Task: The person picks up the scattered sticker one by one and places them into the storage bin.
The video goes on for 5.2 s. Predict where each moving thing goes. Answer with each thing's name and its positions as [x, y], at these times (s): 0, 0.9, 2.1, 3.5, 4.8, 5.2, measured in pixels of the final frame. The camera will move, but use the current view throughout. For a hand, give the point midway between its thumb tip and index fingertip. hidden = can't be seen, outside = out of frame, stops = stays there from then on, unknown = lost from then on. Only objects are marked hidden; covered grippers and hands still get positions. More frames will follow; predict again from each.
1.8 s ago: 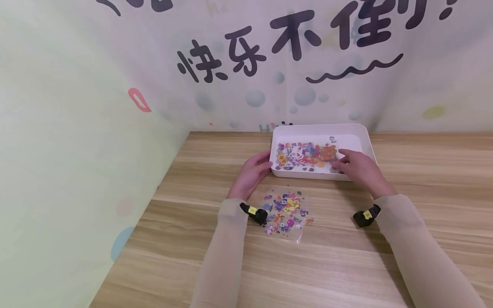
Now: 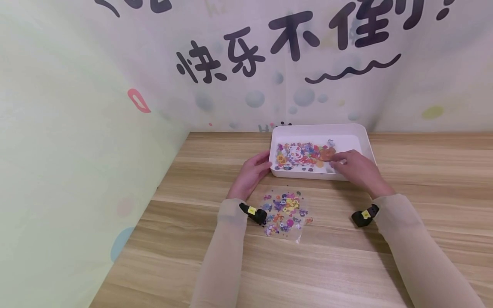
right hand: [329, 163] [330, 161] [323, 154] [293, 187] [294, 204] [295, 204]

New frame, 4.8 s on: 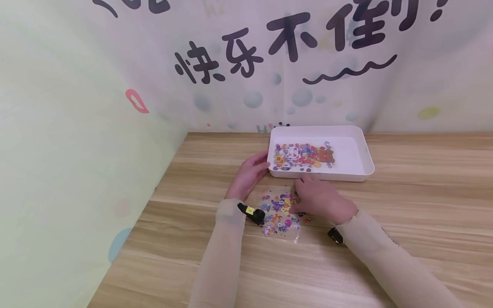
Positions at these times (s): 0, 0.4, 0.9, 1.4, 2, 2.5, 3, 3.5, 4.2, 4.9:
yellow pony sticker sheet: [280, 215] [280, 215] [280, 214] [280, 214] [281, 213] [283, 212] [285, 210] [288, 207] [293, 202] [296, 197]
right hand: [292, 204] [293, 204] [292, 205] [291, 203] [291, 195] [295, 193] [297, 191] [302, 186] [306, 181] [310, 176]

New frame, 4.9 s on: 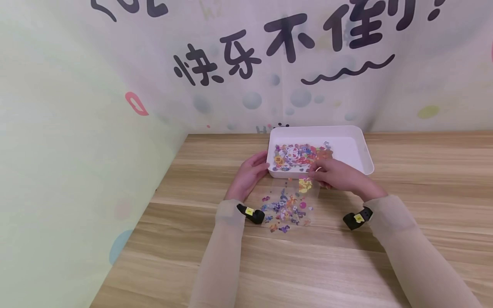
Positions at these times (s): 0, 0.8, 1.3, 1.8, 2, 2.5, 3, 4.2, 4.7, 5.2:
yellow pony sticker sheet: [295, 198] [294, 190] [292, 182] [291, 174] [290, 173] [292, 169] [295, 163] [302, 155] stops
right hand: [309, 176] [313, 170] [313, 165] [314, 159] [315, 158] [317, 156] [321, 153] [329, 148] [330, 148] [327, 150]

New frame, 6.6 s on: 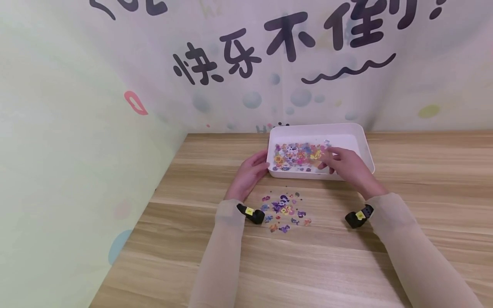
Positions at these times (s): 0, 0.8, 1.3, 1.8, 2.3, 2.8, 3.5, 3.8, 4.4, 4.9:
right hand: [320, 156] [321, 159] [319, 160] [314, 165] [313, 168] [313, 167] [313, 164] [313, 165] [309, 160] [303, 168]

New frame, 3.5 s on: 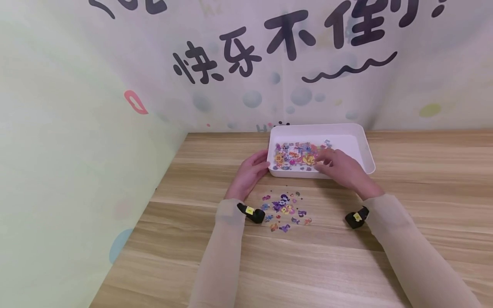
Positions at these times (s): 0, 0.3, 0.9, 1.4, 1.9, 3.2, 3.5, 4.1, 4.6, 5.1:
right hand: [314, 164] [314, 165] [310, 159] [303, 167] [292, 179] [287, 195] [288, 197] [288, 200] [289, 195] [293, 189]

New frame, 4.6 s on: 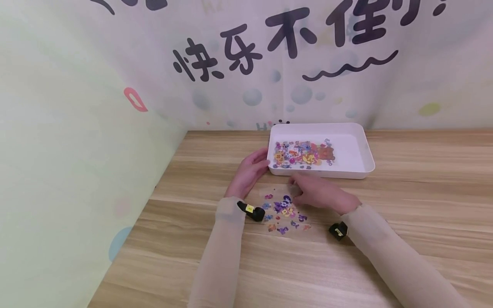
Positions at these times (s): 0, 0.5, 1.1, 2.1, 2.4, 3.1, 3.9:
purple pony sticker sheet: [285, 211] [288, 211] [289, 210] [296, 202] [297, 196] [295, 178] [294, 164]
right hand: [289, 193] [293, 188] [294, 185] [303, 176] [306, 172] [310, 159] [316, 152]

